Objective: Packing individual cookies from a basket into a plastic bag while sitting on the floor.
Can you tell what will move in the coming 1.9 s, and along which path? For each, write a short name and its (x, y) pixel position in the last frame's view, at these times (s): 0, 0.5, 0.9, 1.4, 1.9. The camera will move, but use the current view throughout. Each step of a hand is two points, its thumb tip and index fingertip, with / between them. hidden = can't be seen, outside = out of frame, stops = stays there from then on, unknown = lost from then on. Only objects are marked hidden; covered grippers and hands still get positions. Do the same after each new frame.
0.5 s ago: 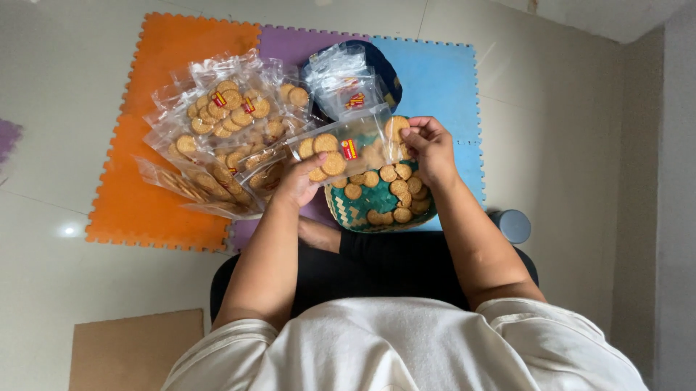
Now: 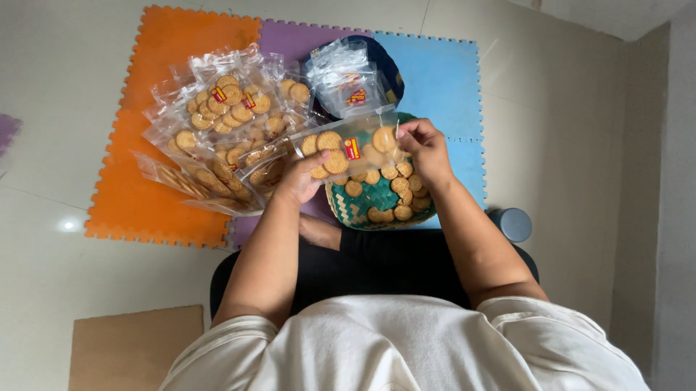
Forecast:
clear plastic cookie bag with red label: (346, 147) (346, 146) (357, 157) (364, 153) (368, 178)
round golden cookie: (384, 139) (361, 147) hidden hidden hidden
left hand: (330, 157)/(326, 143) (330, 157)/(325, 142) (344, 164)/(336, 146) (348, 158)/(350, 148) (366, 187)/(367, 180)
right hand: (396, 132)/(396, 130) (383, 150)/(385, 138) (370, 171)/(379, 160) (382, 153)/(385, 147) (378, 171)/(378, 161)

